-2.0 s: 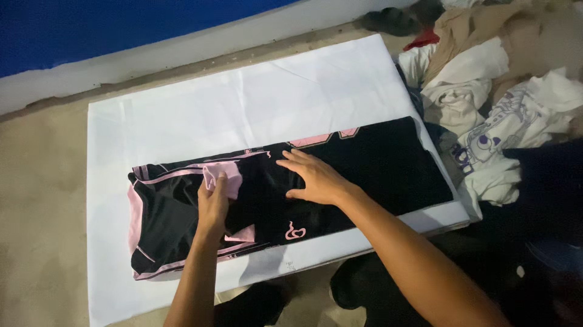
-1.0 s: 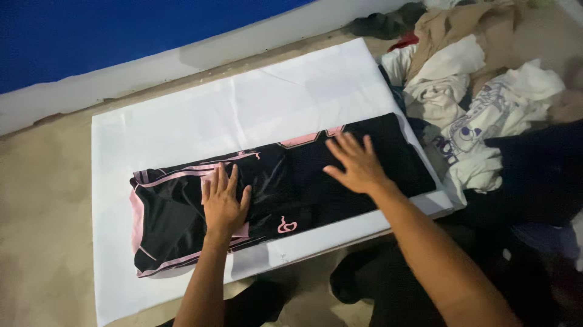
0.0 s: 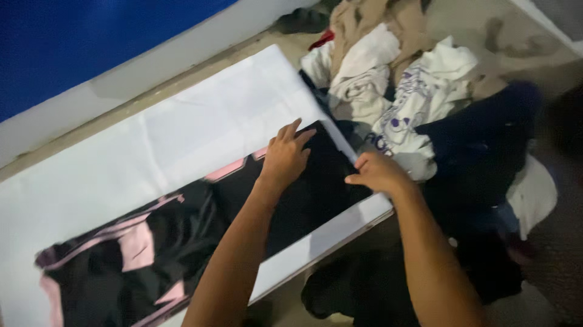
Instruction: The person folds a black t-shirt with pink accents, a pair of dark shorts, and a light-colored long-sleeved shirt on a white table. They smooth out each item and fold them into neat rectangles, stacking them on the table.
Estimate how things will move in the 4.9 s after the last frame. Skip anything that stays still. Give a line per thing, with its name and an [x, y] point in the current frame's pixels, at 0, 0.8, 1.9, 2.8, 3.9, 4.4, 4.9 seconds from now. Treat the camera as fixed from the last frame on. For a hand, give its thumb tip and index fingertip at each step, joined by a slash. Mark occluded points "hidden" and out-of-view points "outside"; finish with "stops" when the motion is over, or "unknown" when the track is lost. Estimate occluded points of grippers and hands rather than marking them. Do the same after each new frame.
black t-shirt with pink accents: [208, 234] [214, 227] [214, 235] [152, 274] [156, 269] [148, 273] [127, 292]
left hand: [309, 152]/[313, 130] [325, 128]/[320, 123] [256, 175]/[238, 161] [246, 269]/[187, 240] [137, 312]/[146, 306] outside/[124, 315] outside
right hand: [348, 180]/[360, 169] [344, 170]/[361, 179] [333, 170]/[348, 161] [196, 223]/[208, 215] [126, 238]/[106, 224] [86, 246]/[85, 238] [83, 272]/[70, 262]

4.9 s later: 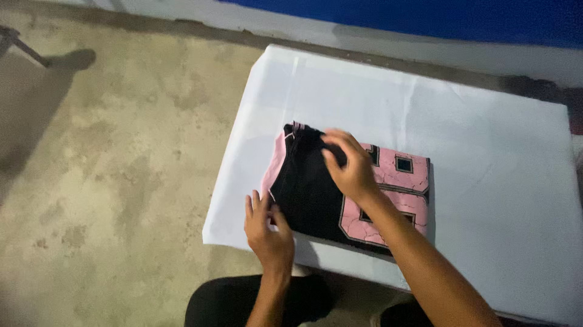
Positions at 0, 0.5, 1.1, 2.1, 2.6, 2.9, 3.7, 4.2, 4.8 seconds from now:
black t-shirt with pink accents: [344, 193] [346, 195] [341, 197] [331, 194] [352, 194] [365, 197] [373, 200] stops
left hand: [276, 208]/[265, 191] [318, 219]/[291, 190] [340, 165]/[325, 132] [293, 175]/[267, 157] [307, 180]/[287, 155] [332, 201]/[319, 168] [385, 218]/[379, 179] [386, 219]/[379, 180] [384, 212]/[388, 198]
right hand: [324, 152]/[325, 139] [381, 200]/[393, 170] [363, 240]/[375, 200] [391, 226]/[403, 207] [418, 208]/[423, 202] [435, 207]/[446, 190] [405, 223]/[426, 190] [402, 225]/[404, 208] [403, 221]/[411, 202]

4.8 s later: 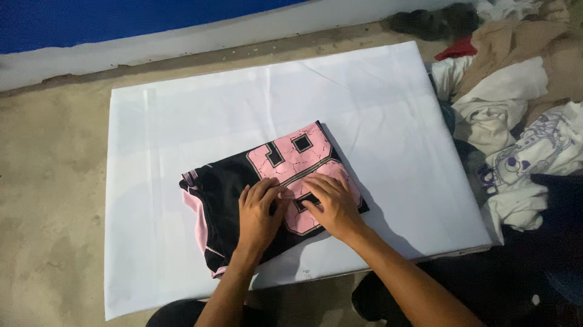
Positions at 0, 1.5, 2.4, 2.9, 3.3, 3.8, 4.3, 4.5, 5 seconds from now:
black t-shirt with pink accents: [273, 195] [267, 195] [319, 111] [296, 177] [297, 188] [299, 181] [250, 185] [247, 184] [258, 183]
left hand: [285, 202]/[283, 188] [281, 200]/[256, 170] [238, 172]/[254, 165] [253, 191]/[235, 176] [270, 184]/[252, 161] [284, 188]/[274, 160] [239, 194]/[227, 166] [223, 201]/[207, 171] [227, 152]/[214, 151]
right hand: [304, 204]/[305, 183] [327, 173]/[341, 154] [324, 119]/[328, 92] [299, 249]/[293, 227] [320, 189]/[333, 161] [326, 181]/[331, 159] [278, 179]/[276, 155] [286, 166]/[288, 145] [290, 140]/[303, 124]

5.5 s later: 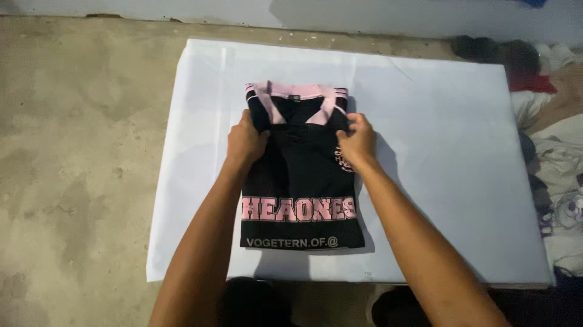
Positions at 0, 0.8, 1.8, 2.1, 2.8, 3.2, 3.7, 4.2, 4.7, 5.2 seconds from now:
black t-shirt with pink accents: [301, 169] [243, 160] [264, 186] stops
dark shorts with gray waistband: [544, 195] [544, 195] [544, 195] [544, 195] [544, 195] [554, 183] outside [530, 175] [538, 188] [474, 219]
left hand: [266, 133]/[251, 118] [264, 201]/[234, 160] [356, 182]/[350, 169] [442, 197]/[432, 189] [499, 215]/[489, 208] [500, 207]/[492, 197] [533, 189]/[534, 183] [425, 145]/[413, 147] [350, 149]/[340, 143] [335, 169]/[327, 159]
right hand: [339, 131]/[350, 116] [301, 117]/[310, 102] [370, 204]/[366, 178] [448, 221]/[448, 195] [497, 198]/[506, 190] [522, 188]/[529, 187] [541, 187]/[564, 187] [486, 210]/[507, 182] [547, 197]/[560, 176] [493, 190]/[492, 171]

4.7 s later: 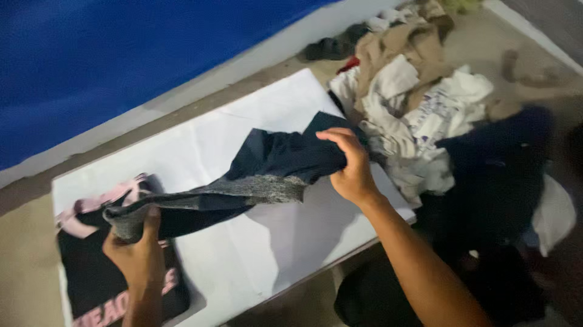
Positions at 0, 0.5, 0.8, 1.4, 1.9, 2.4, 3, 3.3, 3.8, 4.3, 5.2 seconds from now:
dark shorts with gray waistband: [269, 173] [253, 210] [256, 207] [270, 206] [262, 212] [273, 208] [275, 199] [279, 199] stops
left hand: [151, 209]/[148, 207] [156, 228]/[155, 221] [170, 231]/[172, 231] [201, 234]/[193, 232] [183, 233]/[171, 242] [204, 234]/[197, 241] [212, 241]/[205, 248] [212, 240]/[206, 246] [214, 239]/[208, 247] [214, 245]/[207, 246] [216, 245]/[212, 250]
right hand: [333, 158]/[322, 142] [286, 177]/[290, 159] [282, 172]/[295, 174] [275, 183]/[284, 163] [276, 195]/[270, 189] [276, 202]/[283, 176] [285, 218]/[292, 189] [286, 220]/[293, 190] [285, 221]/[291, 192] [285, 223]/[292, 196] [287, 224]/[293, 197]

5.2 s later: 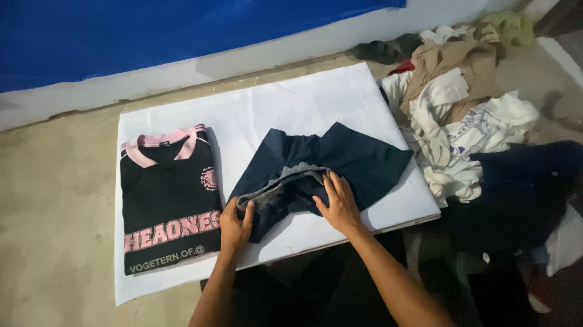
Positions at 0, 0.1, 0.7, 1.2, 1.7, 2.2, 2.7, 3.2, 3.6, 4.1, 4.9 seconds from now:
left hand: [251, 202]/[246, 206] [250, 202]/[245, 206] [241, 189]/[241, 193] [260, 212]/[256, 209] [259, 215]/[254, 211] [264, 194]/[260, 192] [280, 202]/[284, 190] [242, 207]/[258, 215] [286, 210]/[287, 216] [277, 214]/[288, 209] [276, 208]/[267, 206]
right hand: [315, 198]/[326, 175] [315, 198]/[327, 175] [322, 175]/[337, 168] [318, 187]/[325, 180] [321, 189]/[328, 182] [313, 176]/[322, 178] [289, 200]/[297, 189] [325, 174]/[336, 186] [288, 210]/[295, 199] [290, 211]/[294, 203] [281, 238]/[279, 218]

